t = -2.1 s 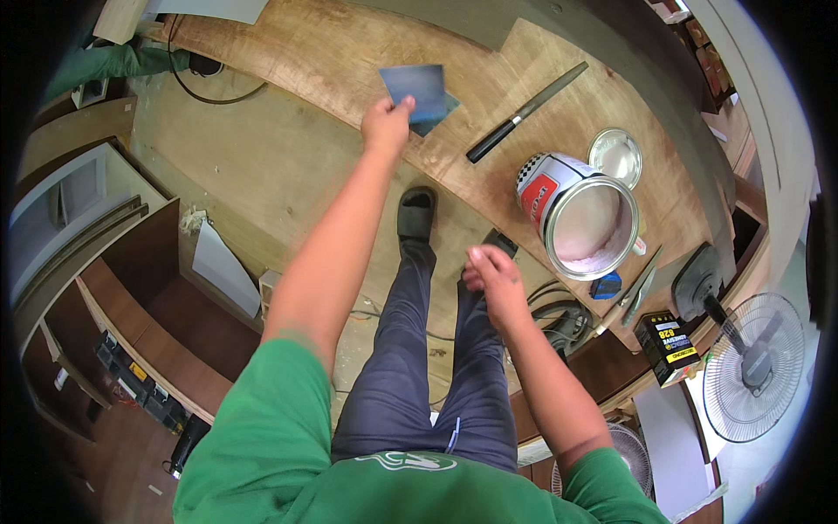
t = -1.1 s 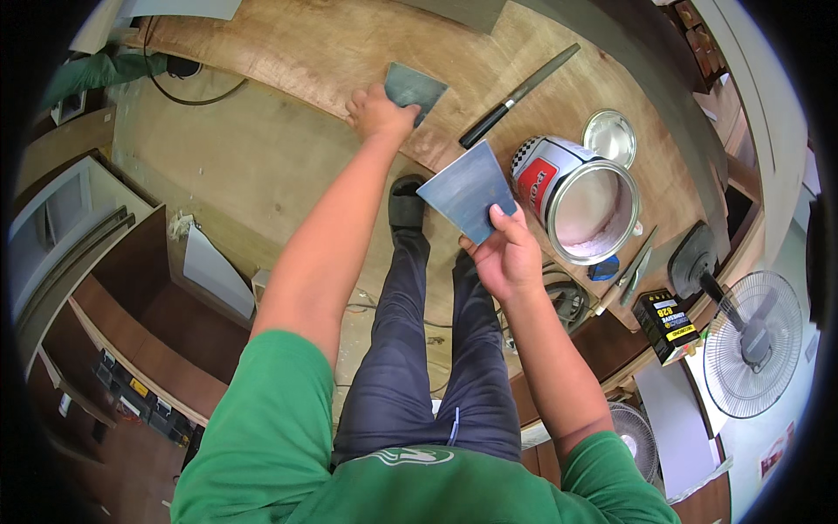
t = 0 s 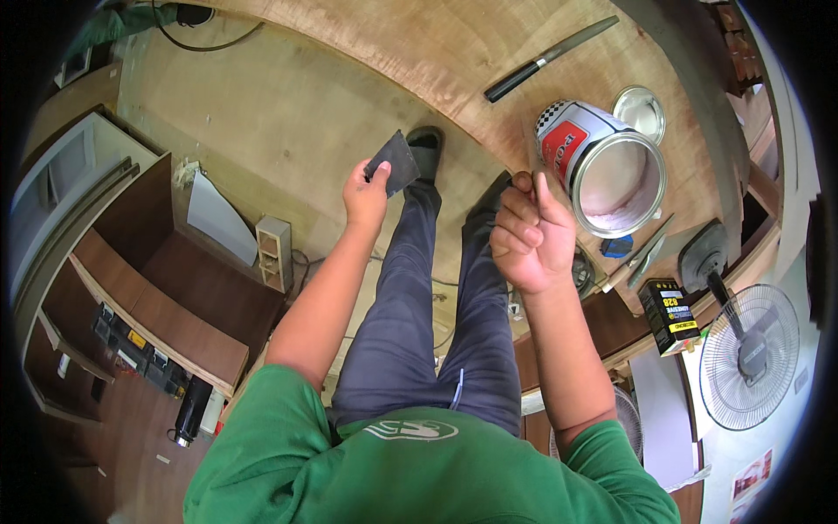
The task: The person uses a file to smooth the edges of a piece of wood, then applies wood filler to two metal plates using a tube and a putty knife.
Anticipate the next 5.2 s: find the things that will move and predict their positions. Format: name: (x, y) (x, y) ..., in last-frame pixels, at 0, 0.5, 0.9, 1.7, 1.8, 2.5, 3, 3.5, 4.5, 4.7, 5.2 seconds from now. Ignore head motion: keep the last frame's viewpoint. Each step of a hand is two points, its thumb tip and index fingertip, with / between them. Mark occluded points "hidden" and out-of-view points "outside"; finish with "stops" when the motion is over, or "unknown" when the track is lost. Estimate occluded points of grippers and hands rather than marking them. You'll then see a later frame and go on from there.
dark blue-grey metal scraper plate: (530, 160) (503, 352) (507, 367) (631, 260) (634, 231) (646, 201) (642, 191) (635, 172) (641, 183) (627, 188) (631, 188)
grey-green metal scraper plate: (393, 162) (401, 178) (416, 184) (410, 242) (431, 261) (438, 263) stops
left hand: (387, 165)/(383, 161) (390, 175)/(386, 172) (400, 183)/(395, 178) (414, 241)/(408, 235) (419, 258)/(412, 253) (426, 262)/(421, 258) stops
right hand: (542, 178)/(530, 183) (521, 376)/(511, 359) (524, 351)/(525, 357) (649, 261)/(645, 250) (651, 231)/(645, 227) (658, 207)/(661, 205) (655, 191)/(650, 193) (640, 186)/(643, 185) (654, 184)/(653, 185) (646, 188)/(643, 187) (646, 177)/(640, 180)

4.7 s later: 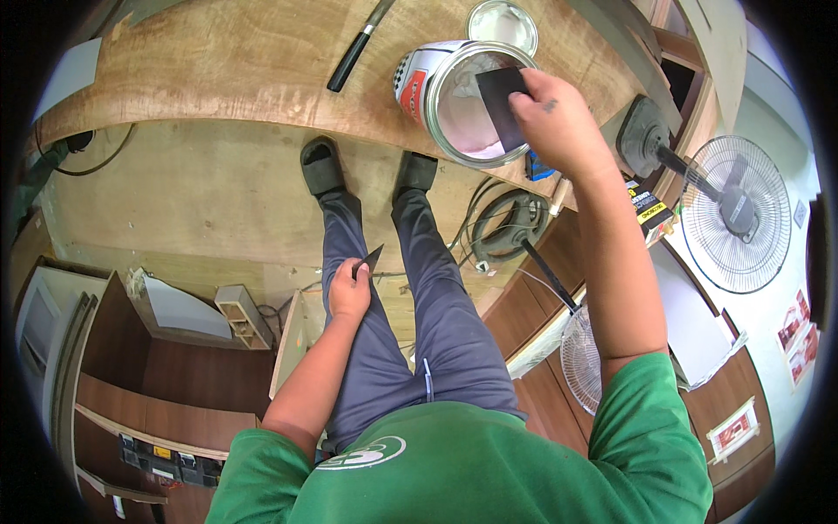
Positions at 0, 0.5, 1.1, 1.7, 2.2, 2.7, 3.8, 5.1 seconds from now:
dark blue-grey metal scraper plate: (504, 105) (511, 102) (508, 112) (571, 148) (591, 157) (621, 230) hidden hidden
grey-green metal scraper plate: (369, 261) (370, 260) (369, 262) (364, 258) (358, 243) (404, 184) hidden hidden
left hand: (364, 266)/(359, 263) (364, 266)/(360, 263) (364, 266)/(361, 263) (360, 264)/(355, 260) (344, 247)/(345, 233) (358, 173)/(370, 154) unknown
right hand: (522, 94)/(523, 95) (521, 83)/(519, 90) (522, 94)/(512, 91) (596, 137)/(581, 124) (623, 151)/(606, 136) (663, 227)/(638, 197) unknown

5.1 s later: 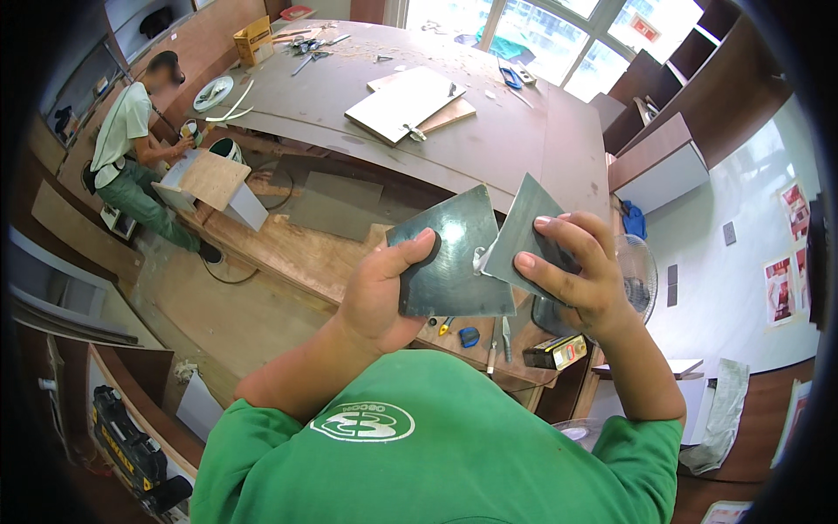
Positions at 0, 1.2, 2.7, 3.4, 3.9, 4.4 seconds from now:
dark blue-grey metal scraper plate: (526, 238) (556, 274) (523, 247) (511, 322) (489, 397) (452, 322)
grey-green metal scraper plate: (452, 257) (452, 281) (438, 244) (419, 268) (423, 336) (417, 326)
left hand: (424, 227)/(460, 222) (433, 250)/(460, 243) (409, 224)/(432, 212) (404, 252)/(415, 243) (417, 323)/(422, 323) (411, 316)/(413, 314)
right hand: (547, 272)/(519, 260) (580, 249)/(556, 231) (536, 282)/(519, 263) (524, 325)/(527, 316) (502, 378)/(496, 378) (463, 301)/(457, 310)

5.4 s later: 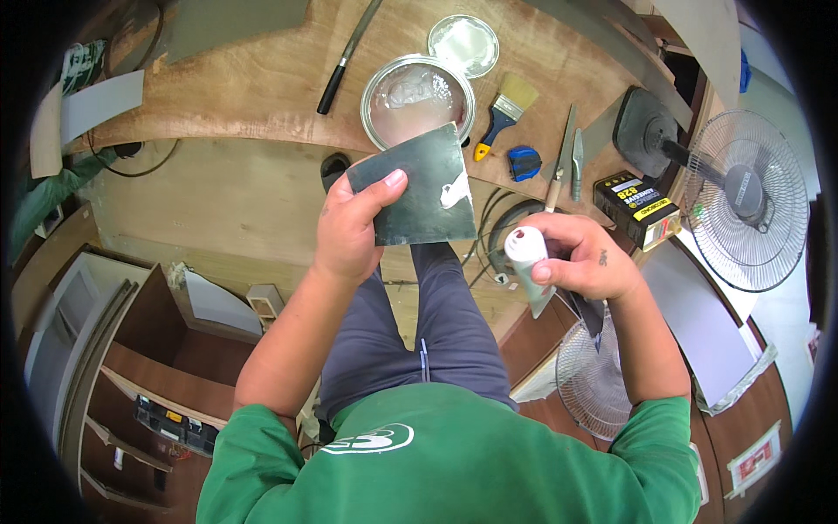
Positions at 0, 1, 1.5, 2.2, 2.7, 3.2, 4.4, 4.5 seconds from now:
dark blue-grey metal scraper plate: (587, 312) (543, 333) (549, 342) (550, 347) (559, 349) stops
grey-green metal scraper plate: (416, 189) (399, 222) (404, 230) (411, 238) (417, 243) (415, 248) stops
white tube of hardener: (529, 262) (469, 278) (478, 284) (476, 287) (479, 298) stops
left hand: (398, 174)/(415, 158) (383, 206)/(405, 196) (389, 213)/(408, 201) (396, 229)/(414, 215) (401, 230)/(418, 217) (400, 237)/(419, 226) stops
right hand: (530, 273)/(514, 239) (489, 297)/(485, 274) (495, 298)/(490, 274) (488, 300)/(487, 283) (489, 307)/(481, 290) (483, 309)/(476, 295) (477, 307)/(483, 300) (475, 307)/(481, 300)

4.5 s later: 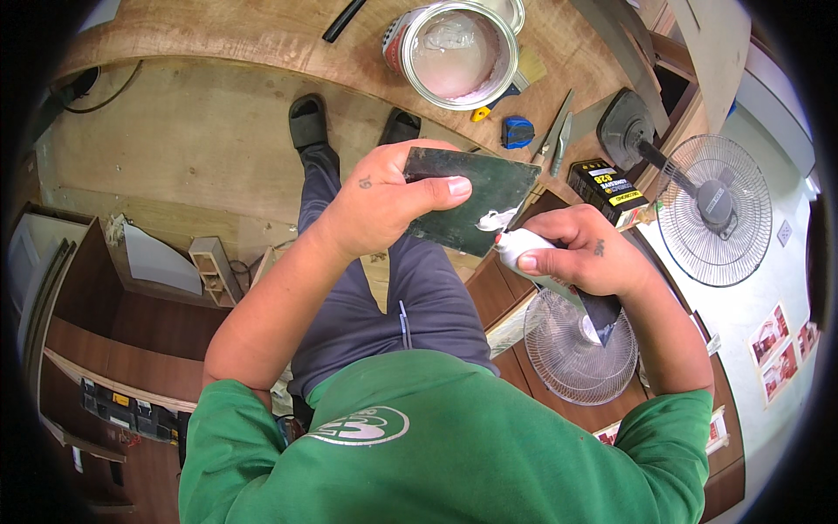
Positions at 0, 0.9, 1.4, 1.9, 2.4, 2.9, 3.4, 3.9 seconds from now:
dark blue-grey metal scraper plate: (600, 312) (582, 296) (568, 197) (538, 146) (524, 139) (536, 217) (687, 290) hidden
grey-green metal scraper plate: (469, 198) (464, 193) (466, 173) (482, 185) (477, 179) (492, 155) (647, 498) hidden
white tube of hardener: (532, 255) (527, 239) (564, 162) (527, 100) (516, 94) (534, 105) stops
left hand: (464, 186)/(471, 175) (457, 168)/(467, 161) (456, 150)/(462, 144) (475, 169)/(478, 161) (471, 162)/(473, 155) (475, 130)/(484, 119) outside/(689, 502) unknown
right hand: (522, 266)/(519, 259) (516, 248)/(516, 245) (558, 174)/(565, 151) (528, 113)/(529, 98) (519, 103)/(521, 90) (550, 188)/(536, 191) (713, 293)/(706, 269) unknown

